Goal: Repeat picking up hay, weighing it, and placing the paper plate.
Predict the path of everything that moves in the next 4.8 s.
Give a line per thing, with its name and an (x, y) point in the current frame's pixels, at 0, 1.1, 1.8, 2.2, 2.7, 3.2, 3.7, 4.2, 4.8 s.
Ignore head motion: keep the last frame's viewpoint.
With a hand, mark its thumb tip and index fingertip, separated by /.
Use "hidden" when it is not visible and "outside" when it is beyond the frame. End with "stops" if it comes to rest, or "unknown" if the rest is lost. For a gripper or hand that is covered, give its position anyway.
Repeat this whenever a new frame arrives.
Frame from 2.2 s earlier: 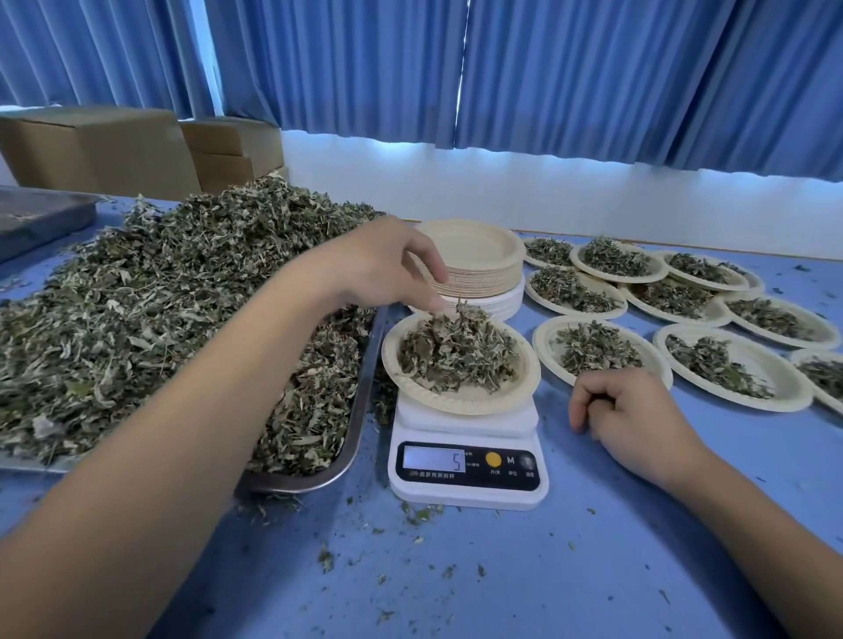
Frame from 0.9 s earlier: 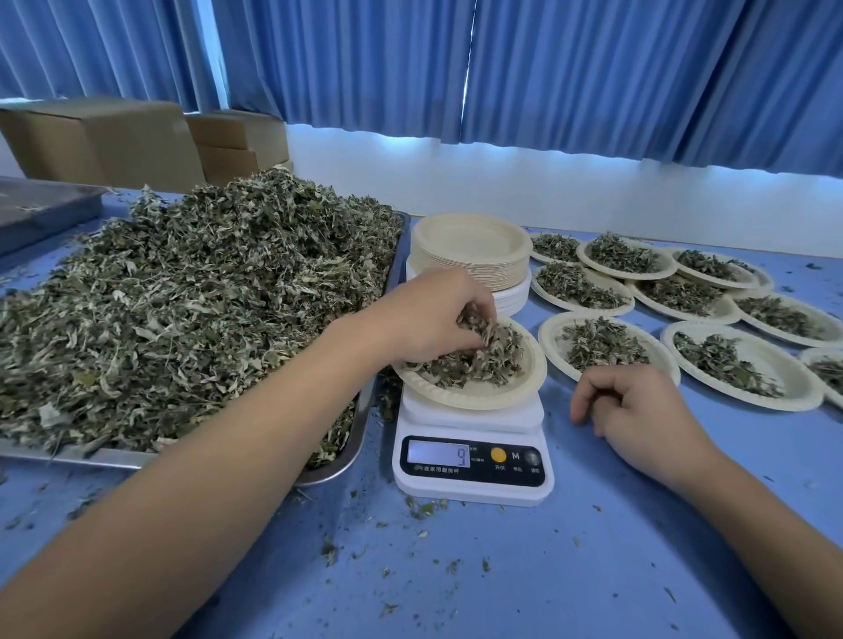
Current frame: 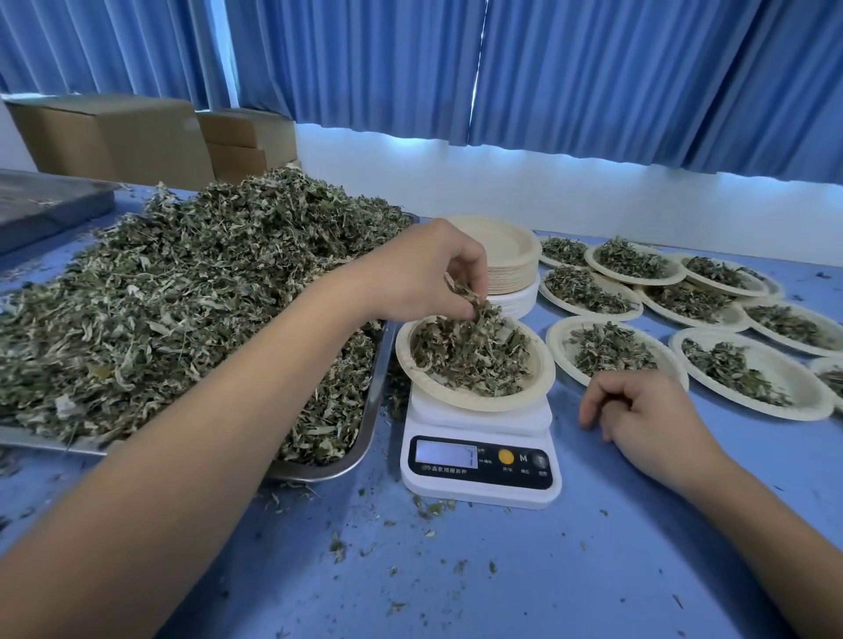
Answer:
beige paper plate: (476, 361) (474, 358) (647, 340) (672, 308) (666, 313) (659, 313) stops
beige paper plate: (493, 242) (493, 242) (493, 242) (493, 242) (493, 242) (493, 242) (483, 233) (483, 234) (495, 205)
left hand: (464, 314)/(473, 300) (430, 314)/(438, 306) (582, 309)/(575, 307) (601, 286)/(603, 281) (598, 276)/(607, 276) (528, 226)/(536, 219) (477, 263)/(481, 262) (479, 266)/(484, 265) (476, 221)/(481, 220)
right hand: (618, 415)/(580, 423) (534, 343)/(541, 352) (697, 330)/(700, 341) (712, 292)/(721, 304) (713, 278)/(702, 292) (535, 232)/(524, 230) (491, 262)/(486, 267) (493, 261)/(492, 270) (527, 225)/(520, 221)

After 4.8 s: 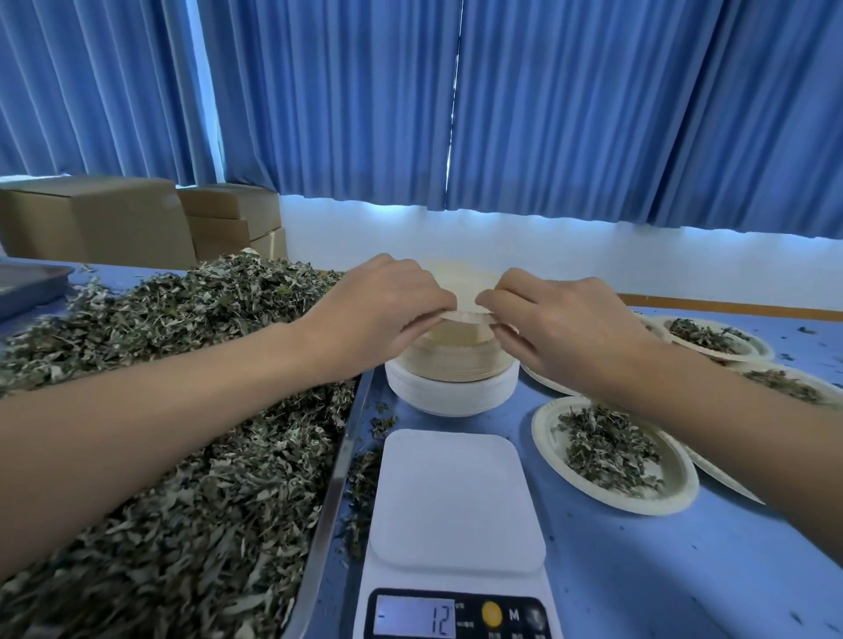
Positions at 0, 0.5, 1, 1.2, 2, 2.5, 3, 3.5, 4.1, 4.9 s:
beige paper plate: (461, 290) (467, 472) (458, 477) stops
handful of dried hay: hidden hidden hidden hidden hidden (322, 378) (319, 360) (313, 356) (453, 448) (461, 467)
left hand: (441, 309)/(447, 307) (462, 558)/(472, 524) (333, 428)/(343, 374) (329, 445)/(335, 430) (315, 458)/(346, 373) (304, 378)/(315, 352) (281, 363)/(324, 334) (253, 344)/(302, 316) (455, 441)/(475, 395) (313, 421)/(315, 414)
right hand: (498, 312)/(490, 305) (591, 540)/(519, 507) (608, 536)/(590, 565) (599, 525)/(592, 554) (613, 541)/(585, 563) (615, 536)/(587, 566) (615, 535)/(594, 562) stops

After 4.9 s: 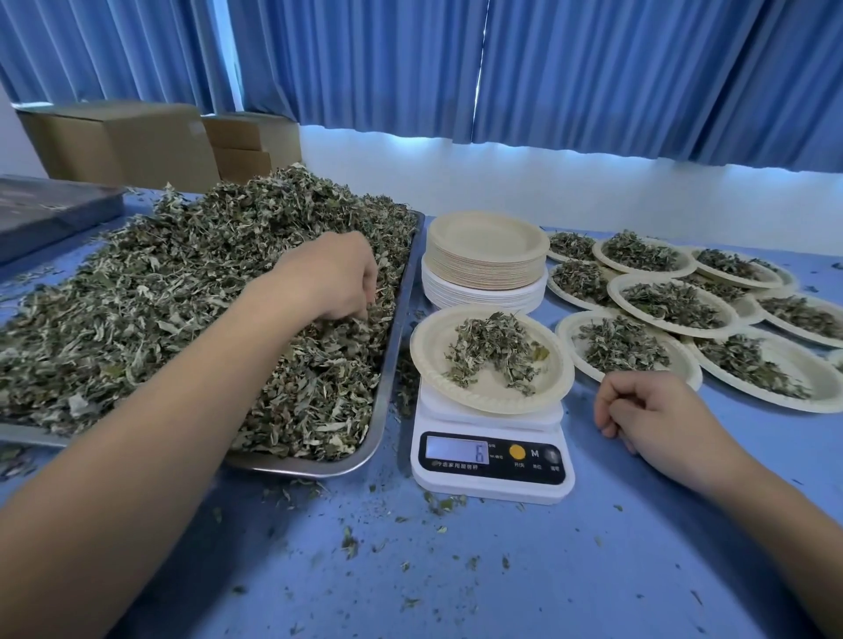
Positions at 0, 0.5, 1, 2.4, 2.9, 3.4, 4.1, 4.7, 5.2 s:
beige paper plate: (491, 360) (491, 360) (491, 360) (491, 360) (491, 360) (491, 360) (542, 331) outside (807, 318)
handful of dried hay: (494, 352) (494, 352) (494, 352) (494, 352) (494, 352) (494, 352) (551, 325) outside (826, 311)
left hand: (365, 315)/(369, 307) (428, 283)/(426, 271) (386, 320)/(380, 300) (359, 349)/(352, 338) (346, 331)/(339, 320) (485, 322)/(457, 289) (550, 331)/(518, 280) outside/(791, 234) (815, 346)/(771, 264)
right hand: (621, 412)/(602, 431) (622, 414)/(601, 430) (622, 412)/(600, 429) (619, 414)/(598, 428) (620, 413)/(598, 429) (621, 384)/(601, 389) (614, 332)/(606, 326) outside outside

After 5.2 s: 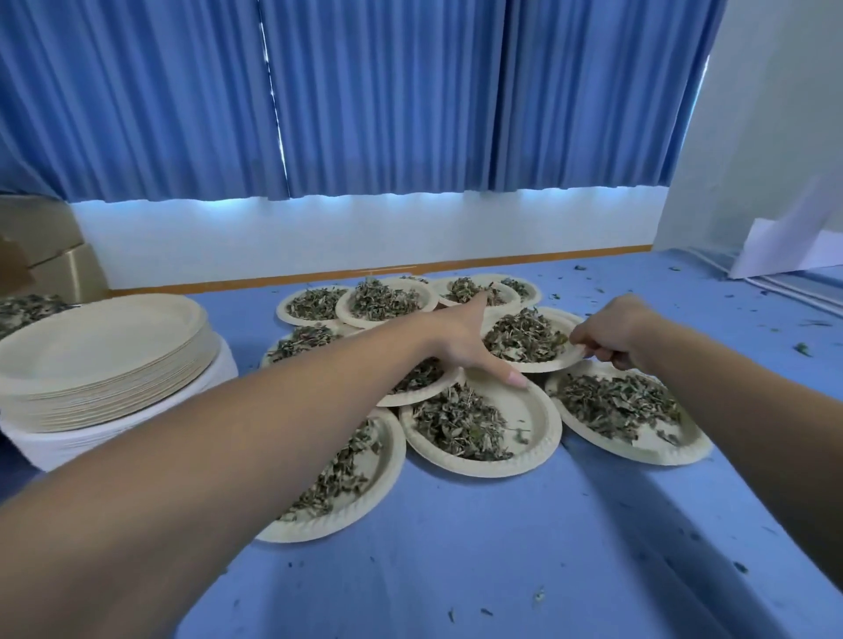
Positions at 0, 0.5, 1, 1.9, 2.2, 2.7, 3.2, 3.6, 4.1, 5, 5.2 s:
beige paper plate: (95, 343) (95, 343) (95, 343) (72, 336) (62, 326) (81, 332) outside outside stops
left hand: (525, 376)/(485, 290) (378, 328)/(390, 286) (92, 360)/(103, 340) (26, 385)/(58, 378) outside/(17, 352) outside/(23, 377) outside outside outside outside outside
right hand: (581, 344)/(591, 345) (394, 338)/(391, 348) (65, 361)/(98, 367) (8, 372)/(74, 368) (48, 331)/(64, 333) (109, 353)/(112, 354) outside outside/(3, 584) (186, 474)/(176, 576) (216, 519)/(201, 622) (212, 522)/(192, 619)

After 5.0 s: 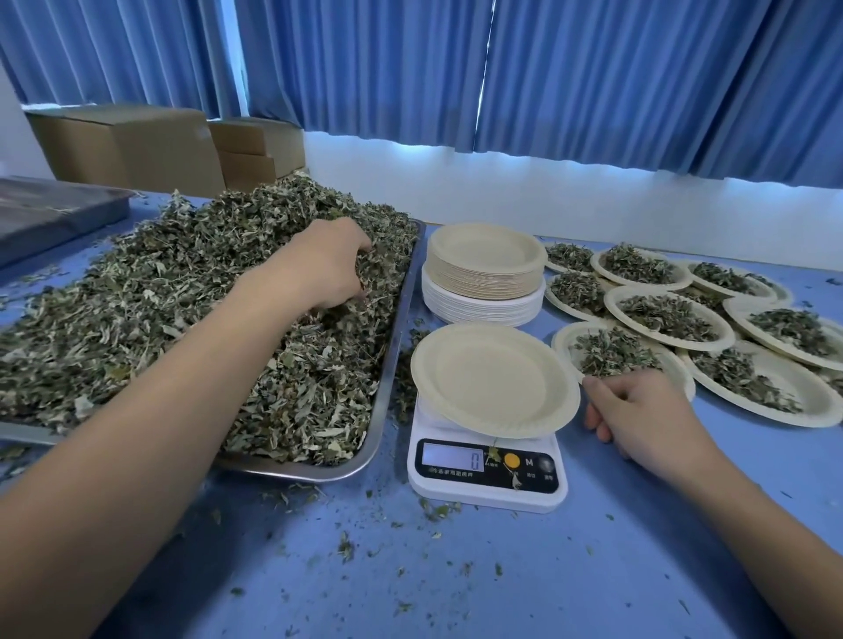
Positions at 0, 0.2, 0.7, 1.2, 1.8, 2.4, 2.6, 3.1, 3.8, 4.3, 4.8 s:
handful of dried hay: (358, 283) (366, 280) (477, 315) (497, 376) stops
pinch of dried hay: hidden hidden hidden hidden hidden (420, 282) (430, 286) (458, 294) (469, 332) stops
left hand: (363, 293)/(363, 235) (348, 287)/(364, 241) (497, 332)/(489, 291) (370, 345)/(370, 321) (363, 342)/(366, 319) (419, 294)/(417, 271) (369, 299)/(381, 281) (464, 299)/(457, 285) (368, 339)/(374, 322) (360, 350)/(363, 339) (375, 348)/(365, 340)

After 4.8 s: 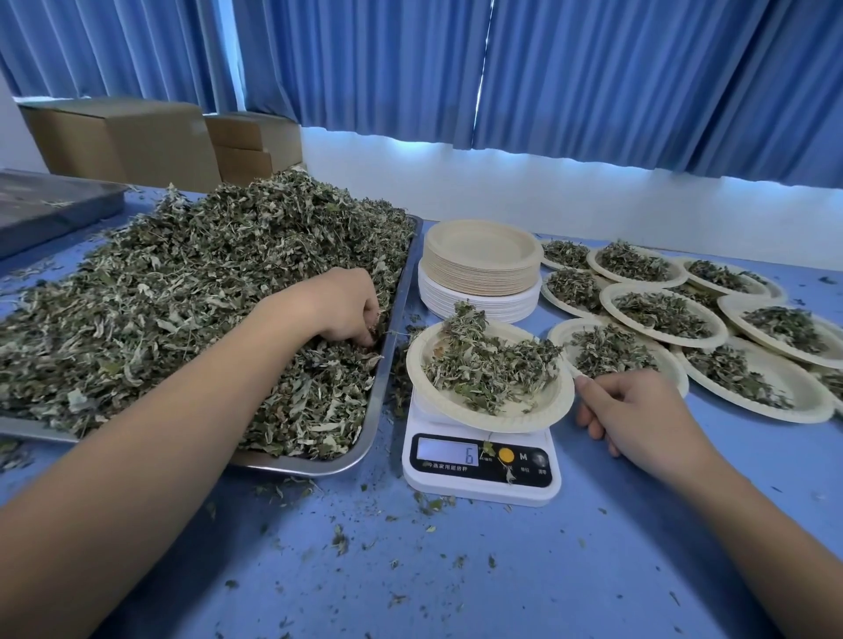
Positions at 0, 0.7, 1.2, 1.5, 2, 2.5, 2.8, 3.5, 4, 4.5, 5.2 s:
beige paper plate: (490, 375) (490, 375) (490, 375) (490, 375) (490, 375) (490, 375) (490, 375) (489, 377) (576, 361) (750, 322) (700, 274)
handful of dried hay: (493, 372) (493, 372) (493, 372) (493, 372) (493, 372) (493, 372) (493, 372) (492, 371) (585, 354) (761, 317) (703, 269)
pinch of dried hay: hidden (482, 329) (486, 353) hidden hidden hidden hidden hidden hidden hidden hidden
left hand: (370, 343)/(361, 335) (471, 313)/(478, 289) (366, 351)/(365, 337) (363, 314)/(389, 312) (368, 342)/(375, 335) (361, 318)/(373, 327) (348, 317)/(370, 325) (451, 338)/(443, 321) (533, 343)/(537, 295) (784, 303)/(712, 257) (699, 295)/(664, 257)
right hand: (579, 375)/(580, 422) (578, 374)/(578, 419) (579, 375)/(579, 421) (587, 369)/(586, 414) (586, 369)/(587, 415) (584, 371)/(586, 416) (585, 371)/(586, 417) (564, 365)/(564, 365) (651, 354)/(654, 342) (810, 332)/(809, 322) (747, 283)/(749, 283)

